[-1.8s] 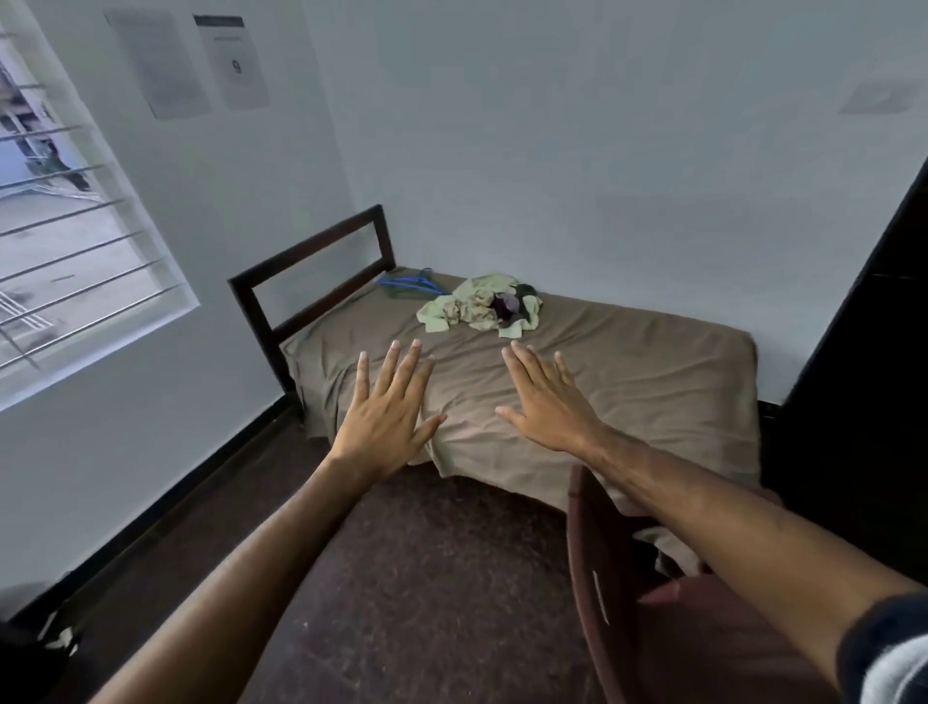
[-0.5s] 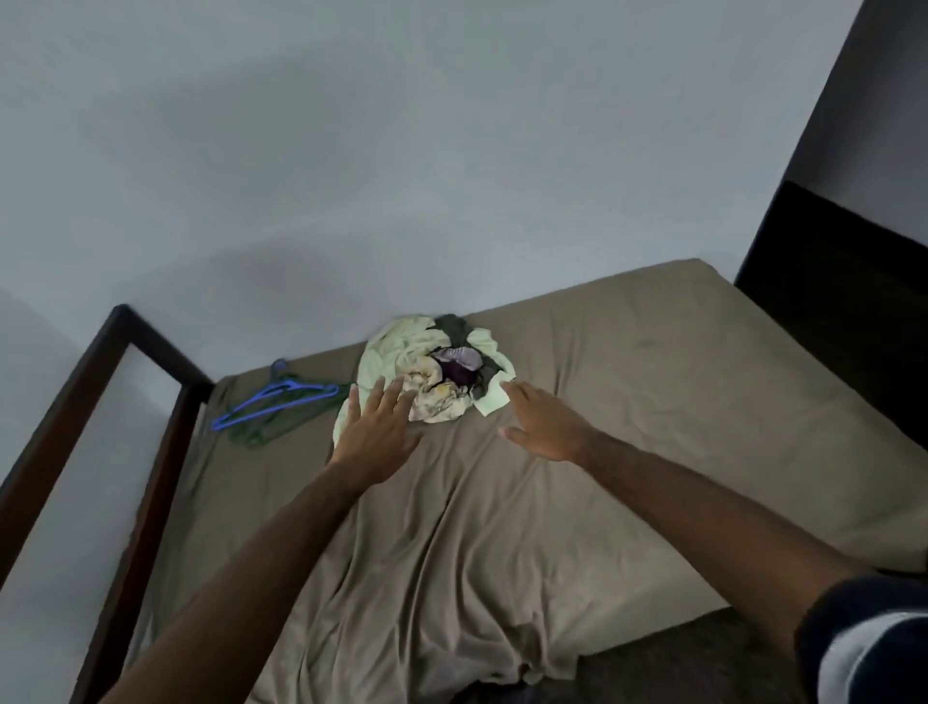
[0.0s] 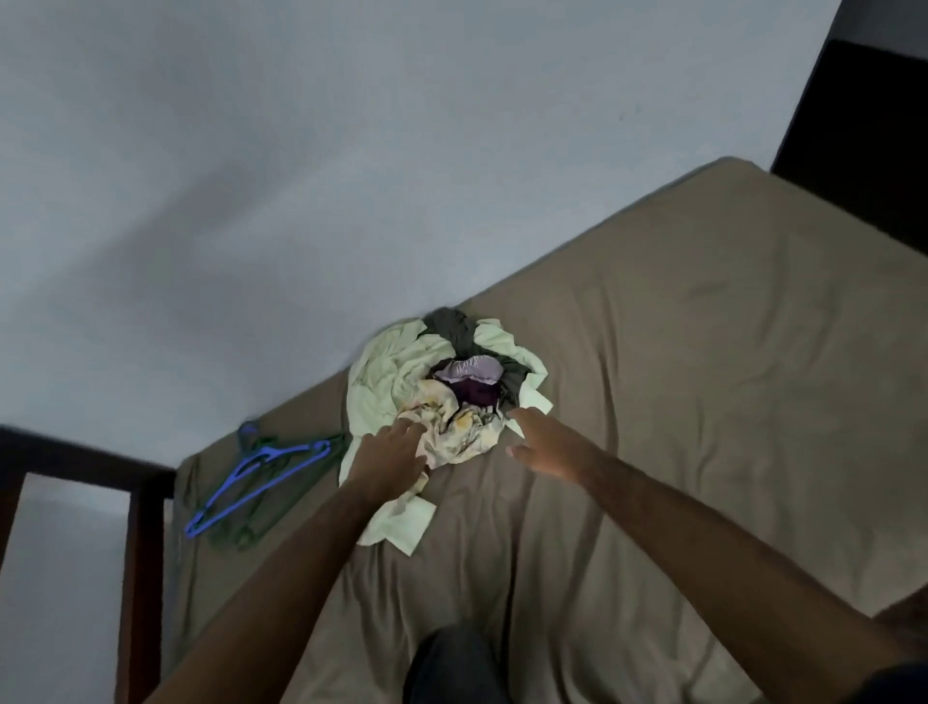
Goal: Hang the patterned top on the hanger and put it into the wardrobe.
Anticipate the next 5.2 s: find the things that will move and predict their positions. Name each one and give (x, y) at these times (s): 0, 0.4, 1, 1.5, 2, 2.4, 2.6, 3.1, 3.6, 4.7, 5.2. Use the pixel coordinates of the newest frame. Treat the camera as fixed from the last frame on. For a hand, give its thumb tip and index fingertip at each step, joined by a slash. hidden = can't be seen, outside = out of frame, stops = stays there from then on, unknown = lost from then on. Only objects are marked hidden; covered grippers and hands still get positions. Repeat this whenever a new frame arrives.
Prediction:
cream floral patterned top: (451, 428) (446, 424) (530, 414) (742, 386) (678, 501) (648, 481) (625, 488) (558, 549) (571, 551) (423, 563) (374, 544)
left hand: (423, 457)/(420, 433) (450, 431)/(436, 417) (511, 382)/(521, 370) (624, 378)/(652, 344) (620, 473)/(634, 456) (606, 467)/(625, 441) (578, 468)/(592, 460) (505, 519)/(510, 510) (495, 490)/(515, 495) (385, 365)/(365, 322) (261, 257)/(281, 254)
right hand: (510, 448)/(513, 417) (482, 447)/(489, 423) (557, 370)/(545, 373) (814, 450)/(846, 442) (754, 571)/(773, 534) (659, 492)/(701, 479) (632, 513)/(633, 505) (545, 608)/(559, 593) (477, 659)/(489, 618) outside outside

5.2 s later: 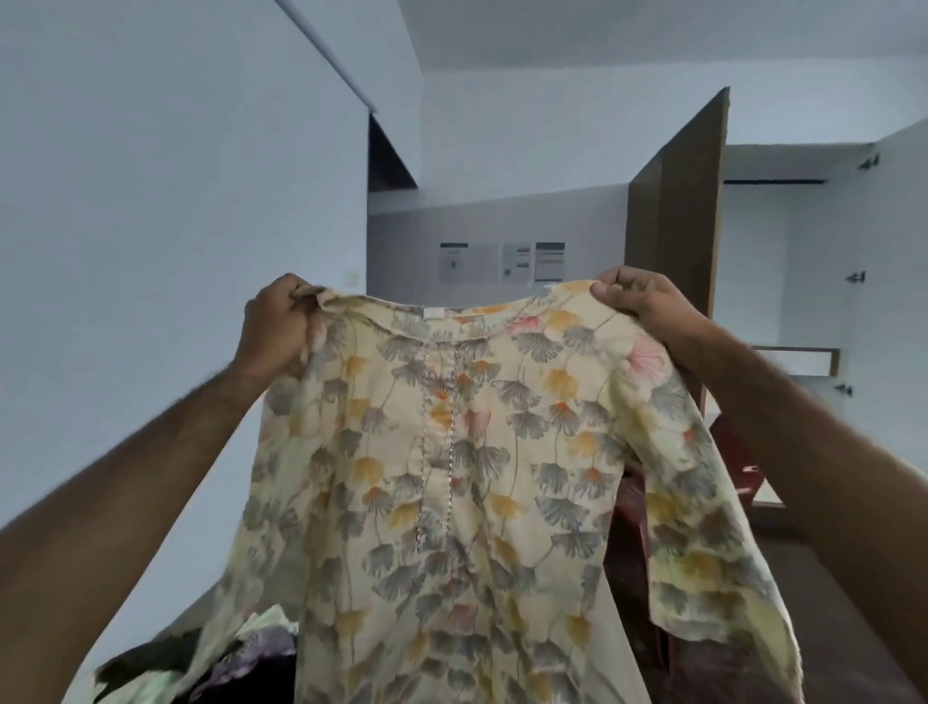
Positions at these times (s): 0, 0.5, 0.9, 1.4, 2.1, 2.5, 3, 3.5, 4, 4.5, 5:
cream floral patterned top: (457, 508) (437, 590) (436, 655) (441, 682) (441, 682) (441, 682) (441, 682) (450, 692) (449, 690) stops
left hand: (309, 297)/(317, 303) (369, 407)/(348, 408) (386, 488)/(385, 488) (490, 612)/(494, 590) outside outside outside outside outside outside outside
right hand: (593, 291)/(595, 298) (536, 424)/(555, 429) (509, 508)/(523, 508) (552, 582)/(580, 567) outside/(534, 690) outside outside outside outside outside outside

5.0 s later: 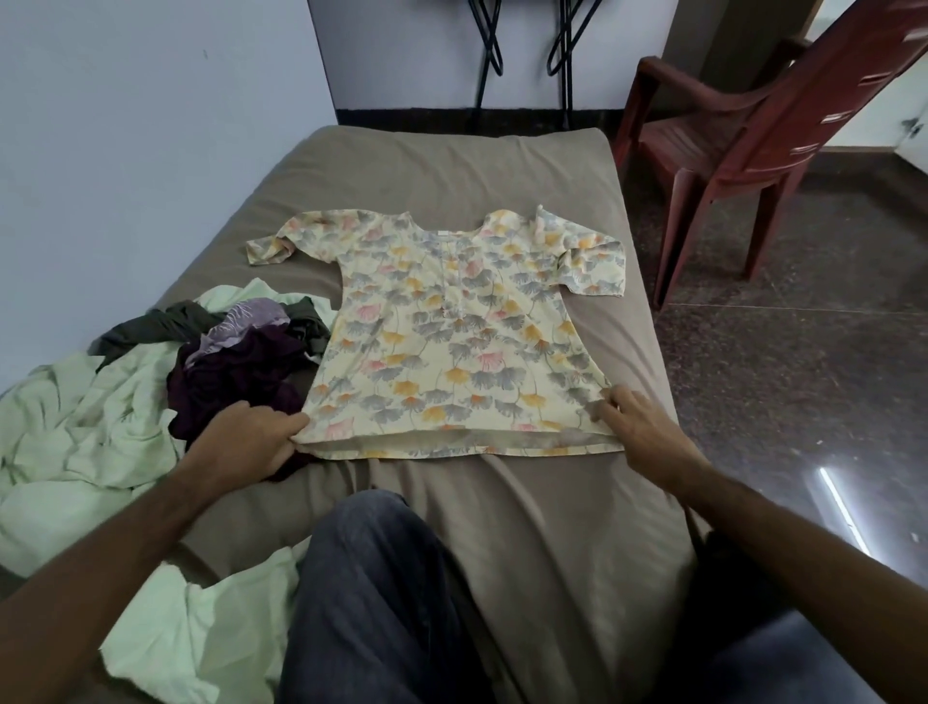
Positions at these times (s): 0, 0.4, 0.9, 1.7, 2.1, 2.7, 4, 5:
cream floral patterned top: (454, 337) (455, 342) (456, 336) (367, 385) (367, 385) (367, 385) (367, 385) (477, 328)
green plastic hanger: hidden hidden hidden outside outside outside (452, 319) (490, 195)
left hand: (287, 444)/(291, 436) (307, 461)/(309, 453) (334, 432)/(346, 433) (223, 519)/(244, 499) outside outside (419, 263)/(411, 272) (465, 277)/(459, 270)
right hand: (633, 438)/(599, 419) (629, 450)/(606, 439) (583, 428)/(574, 424) (495, 423)/(468, 417) outside outside (496, 229)/(505, 208) (537, 170)/(534, 176)

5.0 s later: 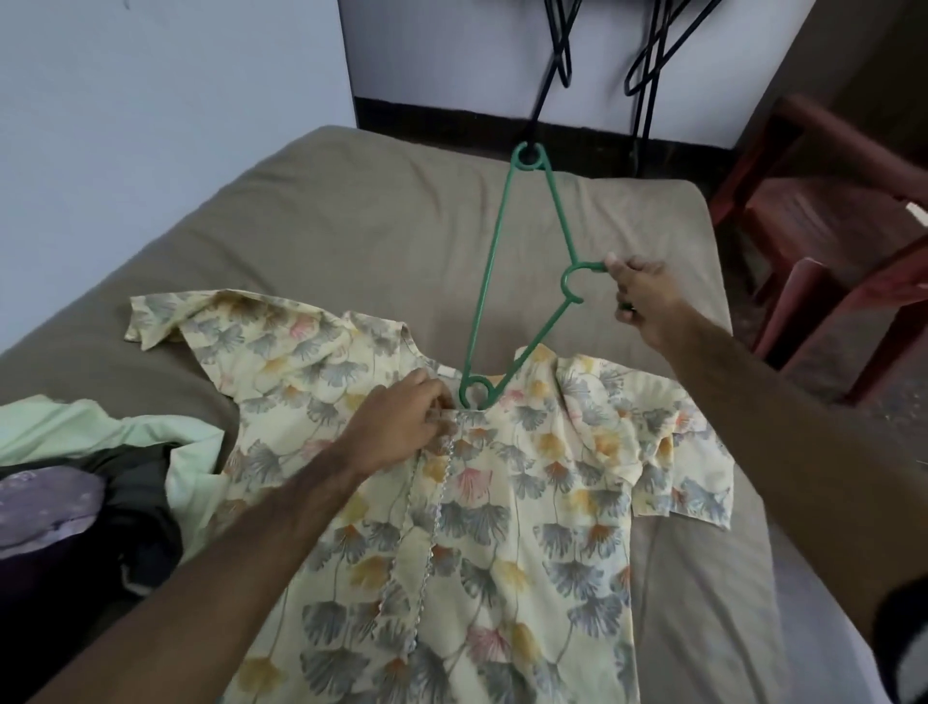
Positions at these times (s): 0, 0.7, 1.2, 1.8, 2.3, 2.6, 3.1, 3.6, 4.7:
cream floral patterned top: (457, 552) (459, 526) (437, 530) (432, 523) (426, 524) (430, 566) hidden hidden hidden
green plastic hanger: (525, 279) (435, 339) (518, 364) (465, 356) (468, 366) (465, 282) hidden hidden hidden
left hand: (458, 425)/(451, 407) (450, 395)/(443, 388) (372, 374)/(368, 367) (390, 337)/(400, 316) (393, 337)/(388, 332) (370, 245)/(366, 258) unknown
right hand: (607, 259)/(601, 270) (477, 293)/(480, 308) (539, 324)/(546, 326) (464, 298)/(475, 275) (536, 367)/(544, 368) (576, 282)/(601, 277) unknown

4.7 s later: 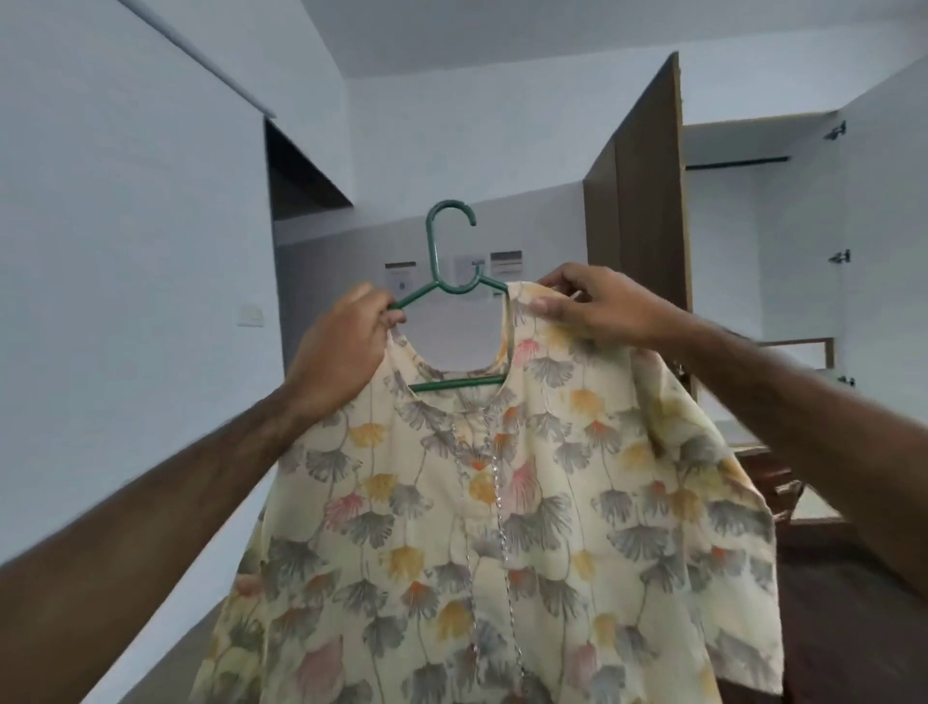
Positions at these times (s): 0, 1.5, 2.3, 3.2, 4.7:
cream floral patterned top: (471, 530) (761, 170) (848, 205) (806, 234) (665, 234)
green plastic hanger: (457, 331) (733, 90) (827, 151) (794, 186) (667, 194)
left hand: (397, 309)/(394, 322) (693, 77)/(693, 85) (801, 135)/(796, 141) (779, 183)/(775, 185) (667, 187)/(663, 187)
right hand: (533, 302)/(538, 298) (865, 44)/(880, 44) (902, 137)/(878, 142) (821, 174)/(818, 174) (677, 203)/(674, 197)

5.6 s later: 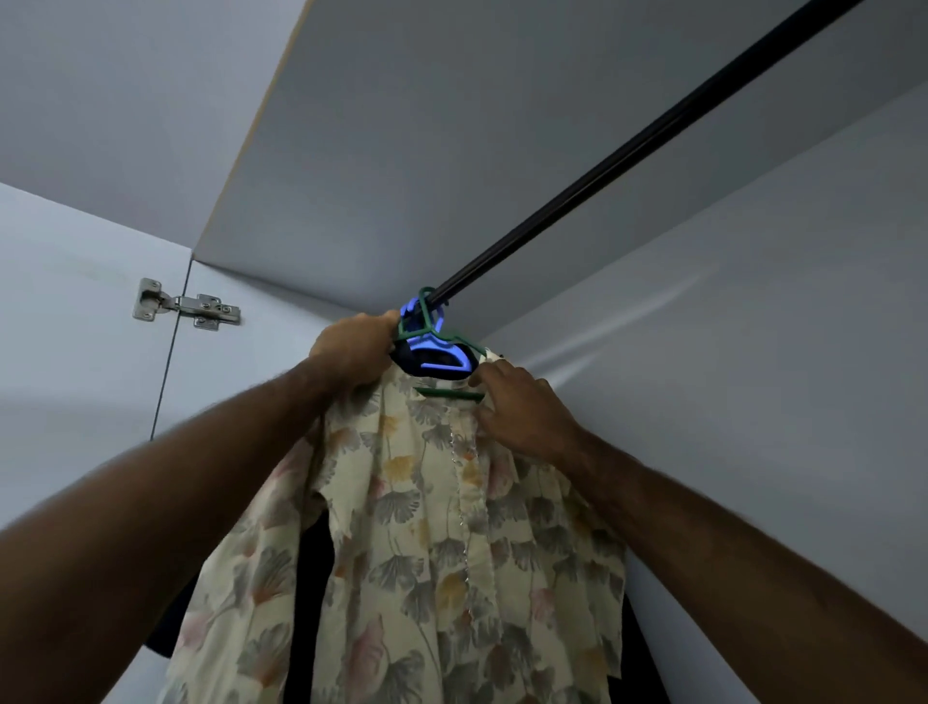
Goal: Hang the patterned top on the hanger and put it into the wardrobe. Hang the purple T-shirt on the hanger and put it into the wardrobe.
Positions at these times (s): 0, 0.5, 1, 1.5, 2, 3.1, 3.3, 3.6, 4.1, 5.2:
cream floral patterned top: (442, 544) (456, 608) (465, 653) (462, 650) (471, 645) (449, 634) (449, 634) (449, 634) hidden hidden
left hand: (385, 342)/(387, 330) (386, 380)/(383, 346) outside outside (444, 574)/(457, 549) (388, 670)/(403, 607) outside unknown
right hand: (480, 405)/(473, 386) (502, 454)/(517, 422) (564, 687)/(562, 675) (664, 695)/(670, 697) (571, 511)/(594, 496) (550, 666)/(541, 639) outside unknown

